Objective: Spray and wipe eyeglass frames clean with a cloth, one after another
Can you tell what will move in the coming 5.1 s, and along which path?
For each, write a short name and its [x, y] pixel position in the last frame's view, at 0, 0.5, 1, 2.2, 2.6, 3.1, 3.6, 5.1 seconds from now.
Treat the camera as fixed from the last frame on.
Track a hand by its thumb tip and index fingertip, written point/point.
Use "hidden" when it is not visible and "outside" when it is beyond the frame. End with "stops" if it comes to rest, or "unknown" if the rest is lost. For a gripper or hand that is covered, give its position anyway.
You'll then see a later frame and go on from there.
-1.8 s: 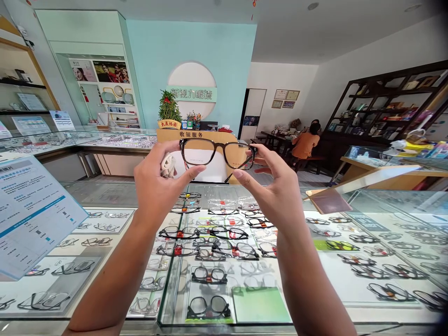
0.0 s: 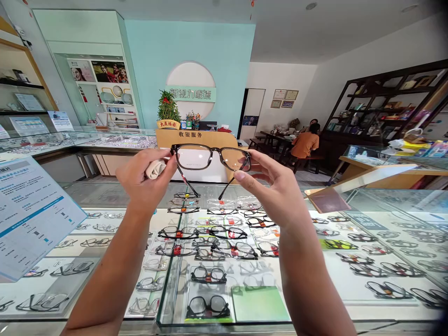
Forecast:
dark tortoiseshell eyeglasses: [212, 156] [215, 155] [219, 156] [207, 154] [200, 156] [194, 159] [217, 159] [219, 152]
off-white cleaning cloth: [155, 169] [161, 170] [162, 168] [153, 165] [145, 166] [136, 168] [160, 171] [155, 167]
left hand: [175, 155]/[168, 155] [181, 160]/[172, 154] [181, 159]/[179, 156] [173, 153]/[166, 148] [165, 149]/[157, 151] [160, 149]/[149, 153] [178, 158]/[175, 161] [175, 158]/[172, 163]
right hand: [232, 173]/[238, 154] [234, 171]/[242, 151] [238, 169]/[245, 151] [225, 175]/[234, 150] [218, 177]/[227, 152] [212, 178]/[220, 156] [234, 173]/[244, 150] [237, 171]/[252, 139]

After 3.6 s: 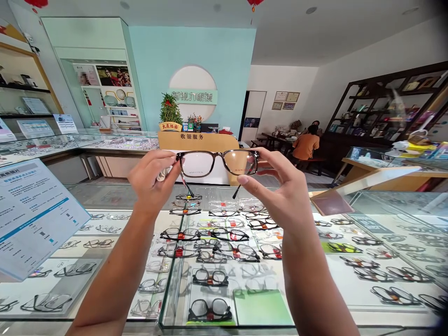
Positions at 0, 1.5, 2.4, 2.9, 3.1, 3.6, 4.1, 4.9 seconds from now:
dark tortoiseshell eyeglasses: [218, 161] [224, 155] [219, 154] [218, 157] [220, 159] [228, 161] [227, 162] [239, 184]
off-white cleaning cloth: [164, 174] [159, 169] [168, 170] [172, 172] [174, 173] [179, 174] [178, 177] [191, 184]
left hand: [181, 161]/[179, 164] [178, 160]/[176, 165] [205, 171]/[175, 137] [208, 171]/[176, 138] [209, 172]/[180, 138] [214, 176]/[184, 142] [218, 181]/[181, 146] [221, 198]/[203, 159]
right hand: [236, 175]/[246, 153] [239, 174]/[253, 142] [233, 172]/[250, 143] [256, 160]/[251, 145] [261, 155]/[252, 149] [265, 156]/[256, 151] [263, 155]/[258, 152] [235, 180]/[231, 185]

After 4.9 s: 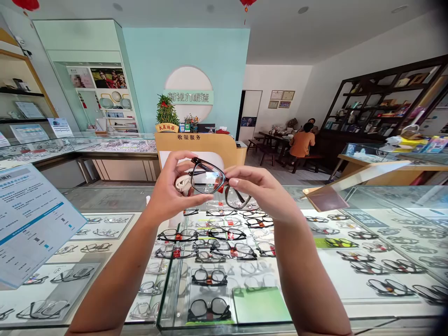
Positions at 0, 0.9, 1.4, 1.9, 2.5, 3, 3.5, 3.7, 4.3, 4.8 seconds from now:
dark tortoiseshell eyeglasses: [223, 182] [223, 163] [200, 160] [181, 206] [182, 218] stops
black and gray eyeglasses with red tag: [189, 212] [189, 212] [189, 212] [189, 212] [189, 212] [189, 212] [189, 212] [189, 212] [184, 207] [193, 181]
off-white cleaning cloth: [183, 185] [197, 193] [182, 208] [179, 193] hidden hidden hidden hidden hidden [173, 202]
left hand: [214, 197]/[195, 160] [218, 182]/[220, 186] [204, 169]/[202, 168] [185, 203]/[184, 203] [181, 224]/[182, 219] [183, 220]/[182, 215] [186, 210]/[183, 205] unknown
right hand: [227, 180]/[223, 184] [225, 171]/[225, 171] [210, 184]/[204, 179] [223, 176]/[230, 191] [215, 181]/[222, 195] [219, 186]/[223, 196] [219, 199]/[223, 201] [220, 201]/[225, 203] [221, 209]/[224, 208] [224, 204]/[228, 205]

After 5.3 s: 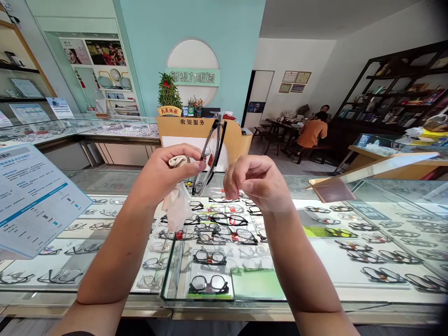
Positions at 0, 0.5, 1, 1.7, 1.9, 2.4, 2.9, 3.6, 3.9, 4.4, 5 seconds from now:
black and gray eyeglasses with red tag: [210, 157] [215, 157] [216, 158] [212, 149] [209, 149] [208, 147] [214, 152] [221, 151] [215, 145] [209, 139] [226, 147]
off-white cleaning cloth: [177, 191] [182, 196] [182, 196] [180, 192] [179, 190] [179, 183] [183, 182] [186, 183] [187, 183] [182, 181] [185, 191]
left hand: [208, 164]/[201, 163] [213, 167]/[205, 165] [215, 166]/[207, 163] [209, 158]/[202, 157] [205, 153]/[199, 155] [207, 155]/[199, 158] [212, 161]/[205, 164] [212, 158]/[206, 161] [205, 147]/[198, 151] [197, 142]/[190, 145] [216, 161]/[211, 162]
right hand: [236, 187]/[241, 188] [225, 172]/[229, 178] [217, 180]/[223, 178] [210, 173]/[218, 177] [221, 161]/[227, 168] [246, 141]/[257, 140] [215, 158]/[247, 131] [235, 162]/[249, 127] [233, 165]/[236, 137] [222, 170]/[221, 151] [206, 171]/[203, 167]

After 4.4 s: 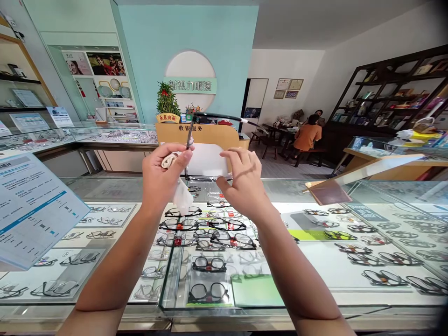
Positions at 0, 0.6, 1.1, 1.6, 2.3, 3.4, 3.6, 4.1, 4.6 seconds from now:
black and gray eyeglasses with red tag: [199, 149] [214, 158] [219, 156] [244, 149] [262, 153] [261, 158] [258, 156] [254, 156] [260, 157]
off-white cleaning cloth: [179, 187] [182, 196] [179, 196] [191, 178] [197, 189] [197, 187] [196, 188] [196, 186] [203, 190]
left hand: [192, 150]/[187, 152] [211, 167]/[207, 168] [203, 166]/[197, 170] [216, 176]/[215, 180] [221, 173]/[223, 172] [229, 180]/[216, 175] [228, 179]/[215, 173] [226, 177]/[215, 175] [233, 184]/[218, 173]
right hand: [218, 175]/[217, 157] [202, 177]/[199, 173] [208, 176]/[200, 168] [228, 152]/[222, 145] [240, 153]/[241, 140] [240, 155]/[237, 148] [239, 152]/[234, 148] [233, 152]/[232, 149] [233, 156]/[235, 147]

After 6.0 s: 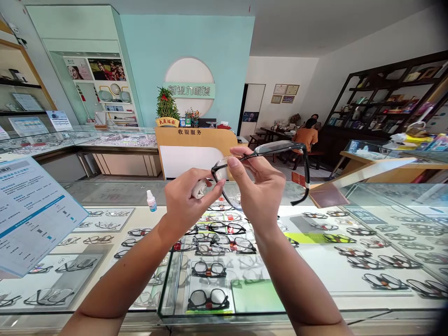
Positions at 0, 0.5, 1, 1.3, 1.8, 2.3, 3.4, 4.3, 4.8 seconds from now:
black and gray eyeglasses with red tag: [255, 157] [253, 156] [217, 168] [216, 195] [219, 199] [212, 205] [202, 212] stops
off-white cleaning cloth: [199, 189] [198, 189] [129, 218] [125, 232] stops
small white spray bottle: [151, 201] [151, 201] [151, 201] [151, 201] [150, 201] [161, 209] hidden [122, 199] [125, 200]
left hand: [223, 181]/[213, 179] [222, 182]/[211, 182] [141, 186]/[141, 190] [145, 200]/[145, 202] [158, 203]/[153, 198] [157, 190]/[165, 210] unknown
right hand: [229, 159]/[229, 154] [229, 159]/[229, 151] [203, 179]/[199, 174] [211, 199]/[202, 200] [215, 201]/[206, 206] [210, 204]/[199, 215] [200, 212]/[187, 221] [202, 211]/[191, 220] [202, 211]/[191, 219]

